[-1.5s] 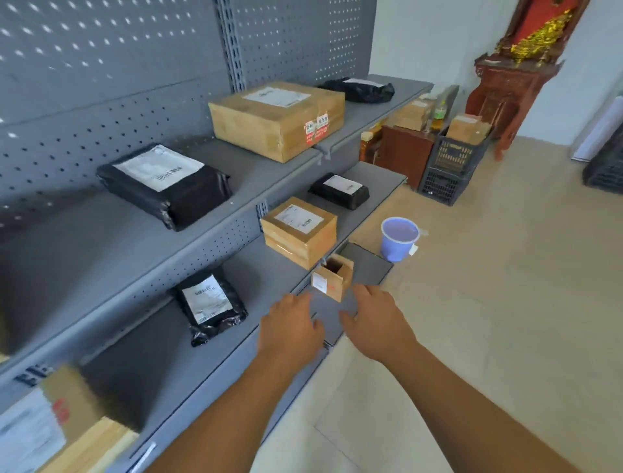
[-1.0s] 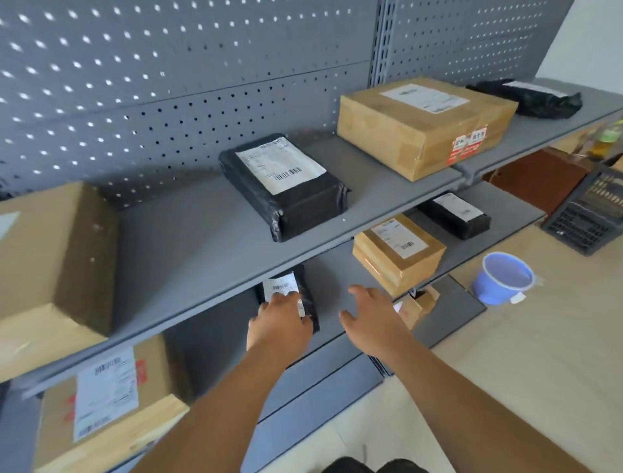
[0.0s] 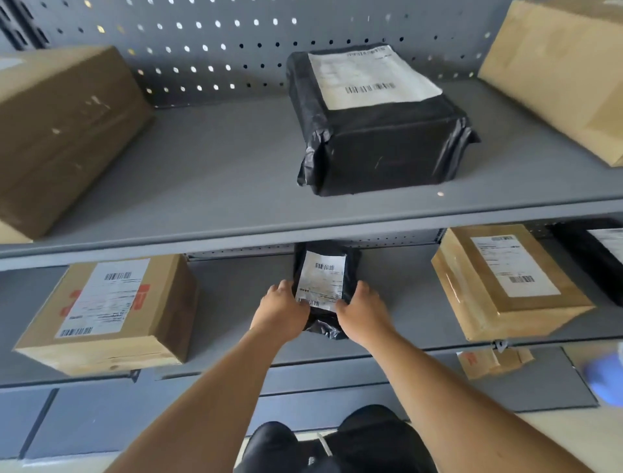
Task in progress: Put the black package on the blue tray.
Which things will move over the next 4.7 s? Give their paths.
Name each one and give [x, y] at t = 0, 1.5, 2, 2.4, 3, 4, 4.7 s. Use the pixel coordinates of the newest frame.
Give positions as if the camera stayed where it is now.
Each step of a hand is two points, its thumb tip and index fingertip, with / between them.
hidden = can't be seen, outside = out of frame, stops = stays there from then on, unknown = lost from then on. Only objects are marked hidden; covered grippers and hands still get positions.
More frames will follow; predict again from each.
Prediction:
flat black package with white label: [324, 288] [294, 335] [141, 466] outside hidden hidden hidden
left hand: [304, 299]/[295, 290] [271, 346]/[255, 340] outside outside unknown
right hand: [339, 300]/[354, 296] [320, 323]/[314, 315] [182, 426]/[163, 415] outside unknown

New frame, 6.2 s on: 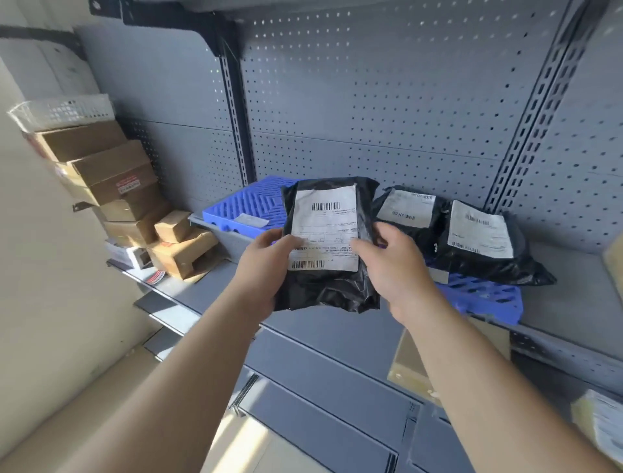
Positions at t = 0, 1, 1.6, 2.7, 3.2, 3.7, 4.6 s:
flat black package with white label: [327, 244] [388, 192] [377, 193] [402, 193] hidden hidden hidden
left hand: [302, 241]/[300, 232] [376, 182]/[377, 192] [370, 178]/[369, 180] [616, 272]/[619, 233] unknown
right hand: [352, 238]/[347, 230] [417, 191]/[417, 202] [414, 181]/[428, 181] outside unknown

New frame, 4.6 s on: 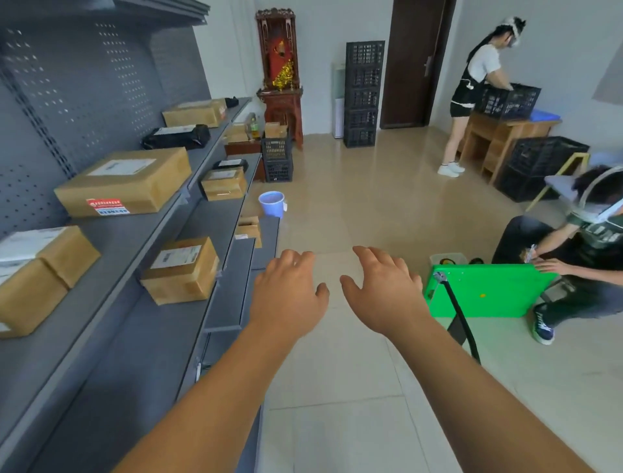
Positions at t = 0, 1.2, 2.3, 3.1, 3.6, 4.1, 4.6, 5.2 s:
boxy black package with white label: [177, 137] [177, 137] [177, 137] [184, 138] [182, 140] [181, 127] [197, 128] [278, 177]
left hand: [323, 279]/[313, 253] [295, 147]/[291, 141] [233, 114]/[224, 108] [187, 127]/[170, 127] [183, 130]/[182, 133] [187, 119]/[180, 120] [210, 116]/[206, 115] [301, 155]/[296, 158]
right hand: [344, 272]/[357, 243] [304, 144]/[310, 136] [236, 111]/[235, 108] [190, 119]/[183, 123] [186, 123]/[182, 129] [188, 114]/[190, 108] [199, 112]/[204, 105] [266, 149]/[269, 149]

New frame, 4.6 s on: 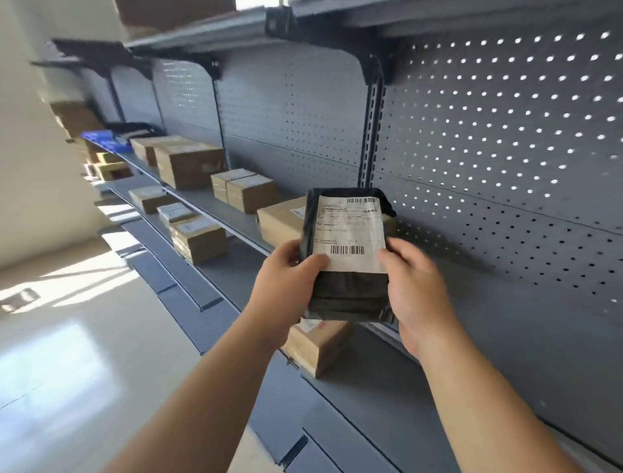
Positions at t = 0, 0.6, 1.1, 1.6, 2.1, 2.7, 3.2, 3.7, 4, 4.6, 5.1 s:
boxy black package with white label: [348, 254] [106, 259] [31, 256] [8, 224] outside [7, 177] [33, 155] [94, 134] [130, 127] [161, 140] [163, 143]
left hand: [322, 249]/[320, 239] [34, 264]/[42, 253] outside outside outside outside [6, 142]/[8, 137] [54, 117]/[58, 115] [86, 113]/[87, 108] [119, 119]/[118, 117] [116, 119]/[124, 113]
right hand: [380, 250]/[367, 240] [100, 238]/[91, 234] [32, 232]/[21, 232] [14, 200]/[4, 201] outside [4, 156]/outside [28, 136]/[24, 136] [67, 117]/[67, 114] [94, 112]/[95, 108] [124, 119]/[129, 123] [123, 119]/[134, 117]

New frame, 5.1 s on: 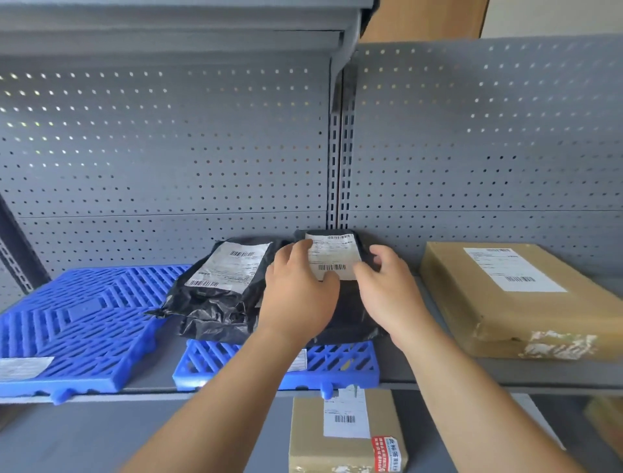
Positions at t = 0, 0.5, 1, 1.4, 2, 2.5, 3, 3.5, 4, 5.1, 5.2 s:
left hand: [327, 271]/[307, 239] [402, 338]/[398, 287] outside unknown
right hand: [359, 260]/[370, 241] [437, 341]/[464, 305] outside unknown

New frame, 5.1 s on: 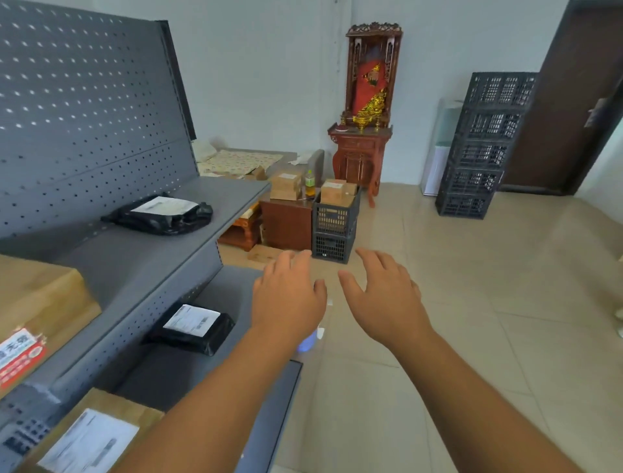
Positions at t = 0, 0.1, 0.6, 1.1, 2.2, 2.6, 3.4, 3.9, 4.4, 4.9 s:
small rounded black package with white label: [162, 215] [162, 215] [162, 215] [162, 215] [174, 207] [185, 196] [145, 210] outside hidden hidden
left hand: [318, 276]/[308, 251] [318, 253]/[309, 230] [293, 205]/[282, 192] [198, 197]/[180, 190] [153, 211]/[151, 208] [164, 204]/[162, 197] [124, 214]/[97, 205] outside unknown
right hand: [345, 269]/[357, 246] [342, 247]/[355, 228] [307, 195]/[311, 184] [218, 187]/[214, 178] [175, 194]/[172, 201] [188, 181]/[170, 175] [144, 184]/[113, 170] outside unknown

